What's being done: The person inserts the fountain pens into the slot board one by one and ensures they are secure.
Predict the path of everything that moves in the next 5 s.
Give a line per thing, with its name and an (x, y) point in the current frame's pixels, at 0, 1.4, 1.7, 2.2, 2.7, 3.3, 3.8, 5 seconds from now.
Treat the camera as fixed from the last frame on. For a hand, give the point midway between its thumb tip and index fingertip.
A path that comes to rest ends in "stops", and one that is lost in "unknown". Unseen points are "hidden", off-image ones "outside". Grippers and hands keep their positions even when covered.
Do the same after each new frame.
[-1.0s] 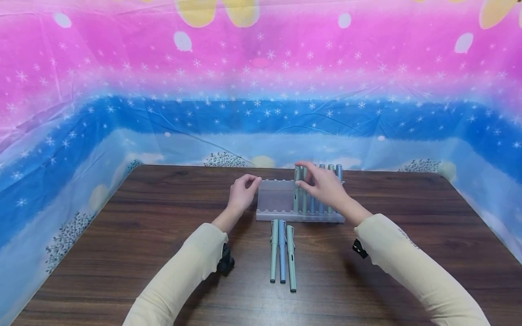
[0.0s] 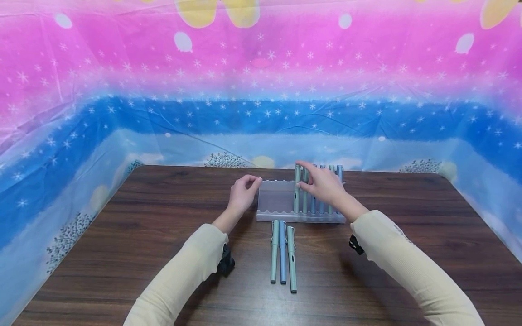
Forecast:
light green fountain pen: (292, 259) (292, 259) (292, 259) (292, 259) (292, 259) (292, 259) (299, 260) (307, 258)
right hand: (289, 173) (291, 193) (290, 202) (287, 218) (285, 226) stops

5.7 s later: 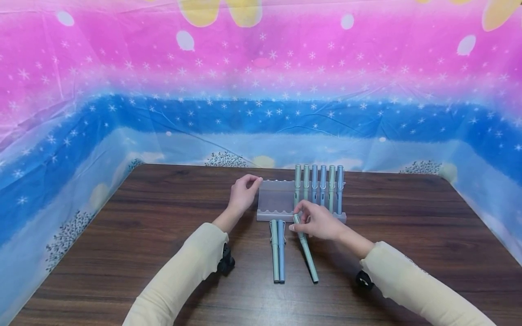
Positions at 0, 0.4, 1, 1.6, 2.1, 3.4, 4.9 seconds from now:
light green fountain pen: (306, 247) (304, 237) (302, 215) (301, 197) (298, 186) (291, 190) (289, 189)
right hand: (286, 217) (287, 207) (288, 188) (288, 172) (288, 162) (282, 171) (282, 171)

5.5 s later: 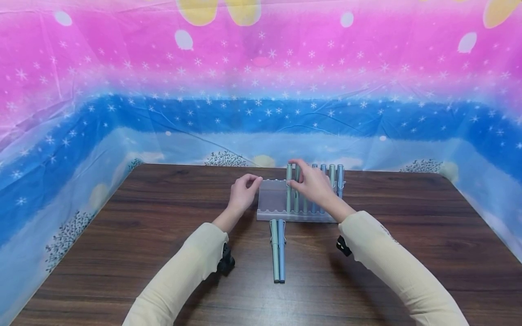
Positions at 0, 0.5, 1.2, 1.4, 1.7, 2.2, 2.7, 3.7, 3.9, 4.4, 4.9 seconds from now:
blue fountain pen: (281, 251) (281, 251) (281, 251) (281, 251) (281, 251) (281, 251) (282, 252) (301, 254) (302, 256) (304, 256) (308, 254)
right hand: (282, 171) (283, 171) (285, 182) (284, 193) (282, 206) (276, 216) (274, 223) (279, 228) stops

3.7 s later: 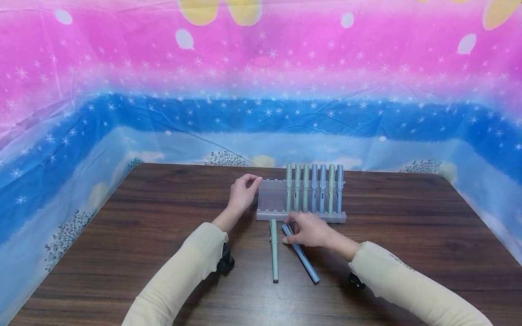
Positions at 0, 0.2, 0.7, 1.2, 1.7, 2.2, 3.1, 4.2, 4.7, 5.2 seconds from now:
blue fountain pen: (300, 254) (301, 255) (304, 256) (307, 254) (305, 245) (300, 229) (294, 188) (285, 184) (282, 188) (281, 188)
right hand: (278, 228) (278, 229) (279, 229) (281, 227) (282, 217) (282, 199) (282, 162) (278, 163) (273, 168) (272, 169)

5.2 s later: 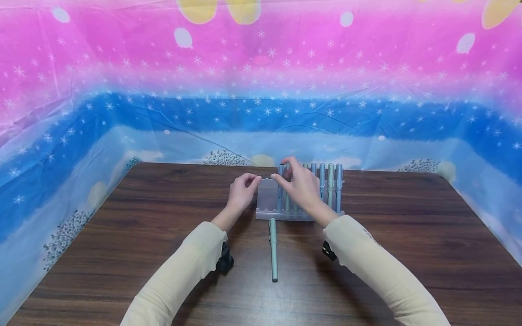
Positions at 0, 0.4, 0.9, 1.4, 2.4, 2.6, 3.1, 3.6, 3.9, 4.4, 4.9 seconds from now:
light green fountain pen: (274, 250) (274, 250) (274, 250) (274, 250) (274, 250) (274, 250) (274, 250) (274, 250) (274, 250) (273, 250) (290, 253)
right hand: (271, 168) (273, 169) (274, 168) (273, 167) (275, 174) (275, 182) (275, 203) (270, 215) (267, 218) (267, 224) (270, 226)

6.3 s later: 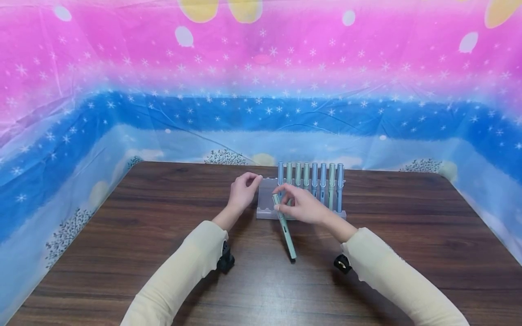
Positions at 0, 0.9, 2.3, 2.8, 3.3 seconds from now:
light green fountain pen: (285, 228) (279, 192) (273, 188) stops
right hand: (269, 199) (271, 168) (268, 168) stops

